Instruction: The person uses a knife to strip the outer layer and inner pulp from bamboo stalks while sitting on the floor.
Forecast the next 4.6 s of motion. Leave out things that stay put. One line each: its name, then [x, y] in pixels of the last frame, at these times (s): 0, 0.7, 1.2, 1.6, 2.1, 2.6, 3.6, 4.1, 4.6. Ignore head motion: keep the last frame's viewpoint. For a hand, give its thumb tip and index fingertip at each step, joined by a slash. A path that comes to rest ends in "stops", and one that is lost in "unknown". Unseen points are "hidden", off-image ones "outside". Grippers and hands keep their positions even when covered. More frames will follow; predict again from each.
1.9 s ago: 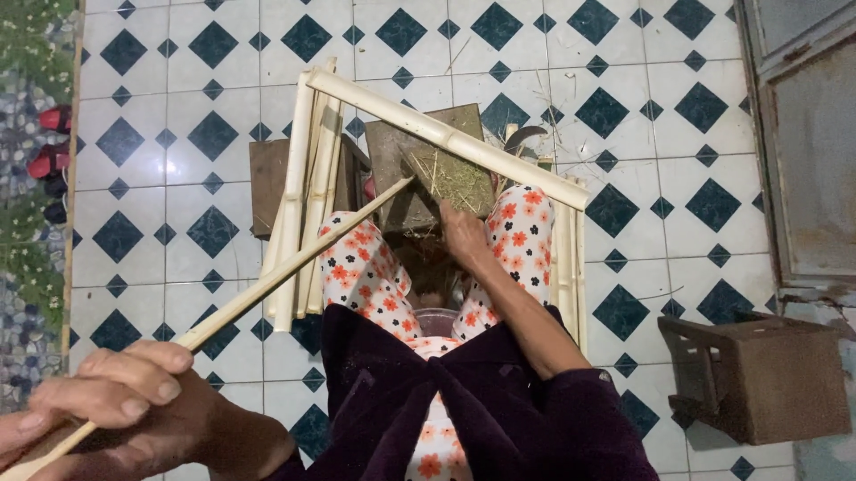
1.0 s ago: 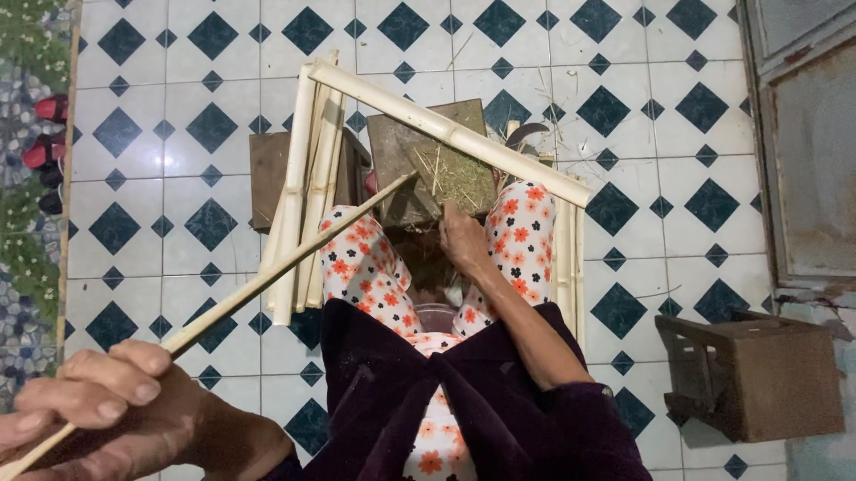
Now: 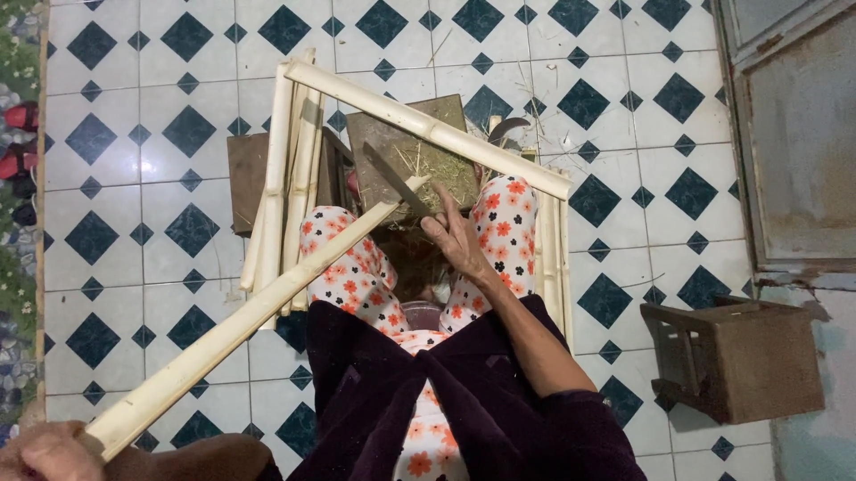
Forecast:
split bamboo strip with green skin: [274, 297] [272, 303] [273, 304] [273, 304] [274, 298] [272, 296] [260, 283] [268, 274] [274, 258]
dark broad-bladed knife: [404, 190] [406, 186] [409, 180] [411, 176] [469, 135] [379, 232] [332, 247] [411, 211] [416, 213]
left hand: [58, 453]/[67, 442] [121, 441]/[120, 442] [102, 409]/[108, 411] [10, 439]/outside [66, 477]/[66, 465] unknown
right hand: [427, 220]/[433, 181] [430, 217]/[428, 180] [428, 211]/[424, 179] [432, 211]/[424, 184] [478, 179]/[487, 151] [406, 261]/[396, 229] [374, 266]/[364, 249] [426, 243]/[420, 236] [427, 236]/[418, 261]

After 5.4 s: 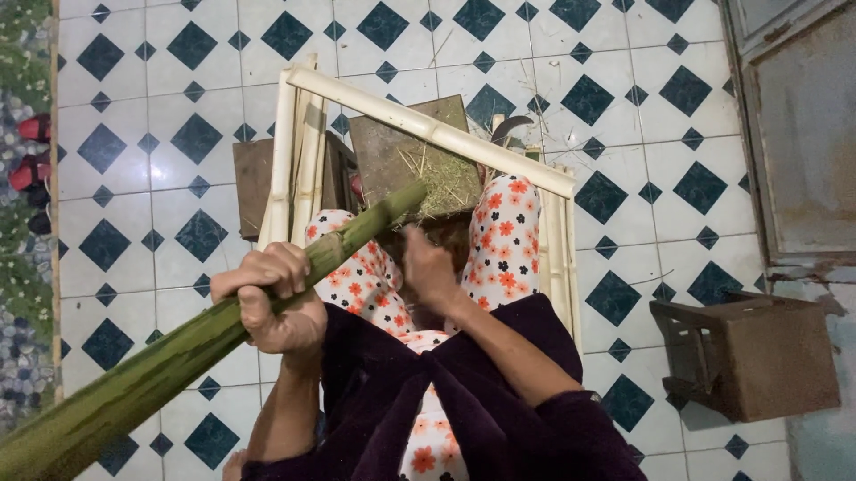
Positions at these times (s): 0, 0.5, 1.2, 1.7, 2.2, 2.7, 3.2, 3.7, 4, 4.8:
split bamboo strip with green skin: [230, 322] [256, 334] [300, 303] [312, 263] [463, 244] [515, 257] [442, 170] [241, 205] [257, 228] [244, 260]
dark broad-bladed knife: [397, 220] [382, 238] [429, 190] [436, 201] [535, 186] [543, 181] [516, 199] [482, 219] [451, 218] [389, 238]
left hand: [240, 293]/[270, 290] [290, 325]/[313, 325] [245, 399]/[279, 391] [183, 255]/[225, 245] [374, 205]/[416, 201] [500, 285]/[502, 226] [392, 213]/[400, 211] [189, 184]/[176, 190] [224, 213]/[226, 201] [103, 389]/[114, 280]
right hand: [407, 253]/[404, 240] [405, 261]/[400, 241] [438, 230]/[435, 230] [431, 280]/[450, 290] [520, 245]/[483, 257] [517, 253]/[509, 244] [503, 258]/[515, 223] [485, 253]/[474, 250] [458, 259]/[454, 241] [406, 254]/[398, 245]

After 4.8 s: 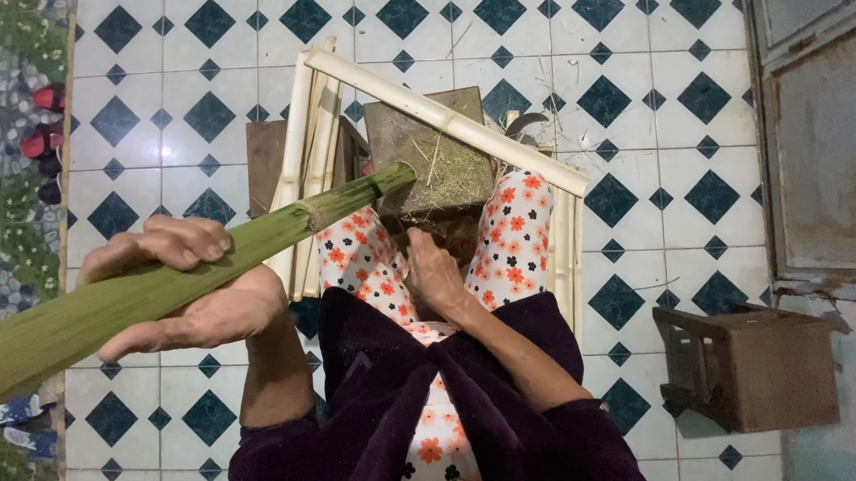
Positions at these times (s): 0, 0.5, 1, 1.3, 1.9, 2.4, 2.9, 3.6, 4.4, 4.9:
split bamboo strip with green skin: [261, 239] [269, 237] [256, 251] [258, 251] [261, 265] [275, 276] [263, 220] [256, 246] [260, 277] [263, 274]
dark broad-bladed knife: [399, 230] [361, 224] [390, 201] [406, 184] [433, 191] [400, 209] [441, 193] [360, 212] [419, 172] [410, 183]
left hand: [117, 357]/[133, 249] [148, 282]/[178, 261] [47, 369]/[106, 316] [32, 360]/[89, 315] [79, 454]/[134, 378] [163, 436]/[235, 364] [155, 282]/[182, 240] [155, 336]/[128, 257] [72, 414]/[137, 365] [61, 422]/[132, 359]
right hand: [414, 247]/[407, 237] [393, 255]/[391, 241] [420, 243]/[411, 224] [424, 229]/[423, 214] [434, 230]/[423, 219] [412, 231]/[403, 236] [446, 236]/[444, 227] [389, 241]/[386, 224] [426, 214]/[424, 208] [419, 208]/[408, 194]

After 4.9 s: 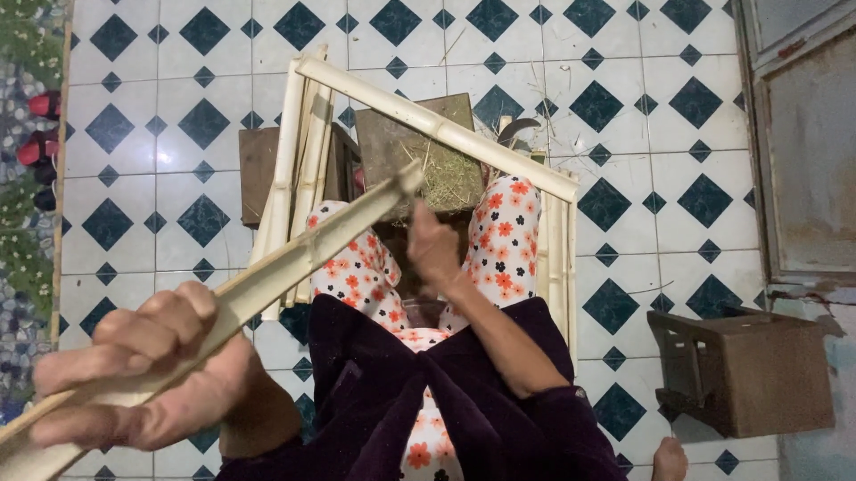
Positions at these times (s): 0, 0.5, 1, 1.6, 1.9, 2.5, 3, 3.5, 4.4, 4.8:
split bamboo strip with green skin: [261, 285] [280, 285] [297, 305] [267, 276] [253, 270] [252, 267] [260, 264] [263, 263] [267, 240] [269, 229]
dark broad-bladed knife: [408, 190] [349, 216] [305, 247] [325, 235] [415, 194] [418, 179] [350, 235] [335, 224] [428, 186] [351, 213]
left hand: [60, 435]/[131, 371] [170, 448]/[228, 395] [196, 463]/[231, 420] [86, 410]/[156, 349] outside/[68, 387] outside/[68, 386] [133, 330]/[197, 289] [145, 312]/[210, 274] [241, 226]/[273, 211] [245, 215]/[272, 187]
right hand: [418, 215]/[407, 201] [390, 241]/[377, 232] [376, 271]/[370, 250] [382, 266]/[376, 246] [419, 234]/[420, 230] [428, 231]/[430, 220] [387, 261]/[377, 257] [374, 274]/[367, 242] [429, 238]/[430, 227] [389, 262]/[387, 245]

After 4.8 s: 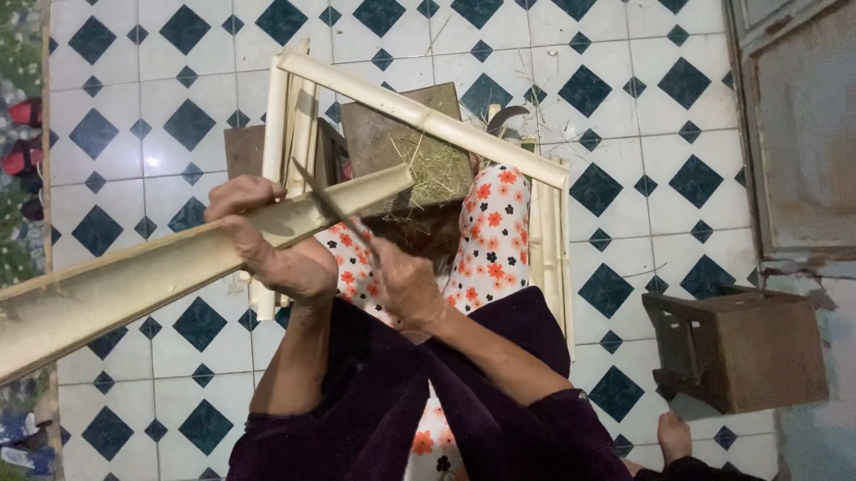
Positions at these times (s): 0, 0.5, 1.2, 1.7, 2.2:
split bamboo strip with green skin: [247, 237] [226, 194] [358, 208] [358, 259] [356, 273]
dark broad-bladed knife: [337, 212] [412, 181] [344, 251] [362, 247] [353, 257]
left hand: [220, 223]/[248, 193] [316, 164]/[317, 159] [350, 267]/[355, 287] [358, 297]/[365, 302] [358, 299]/[363, 310]
right hand: [378, 260]/[376, 244] [418, 235]/[425, 221] [406, 261]/[403, 226] [437, 229]/[438, 234] [425, 238]/[426, 242]

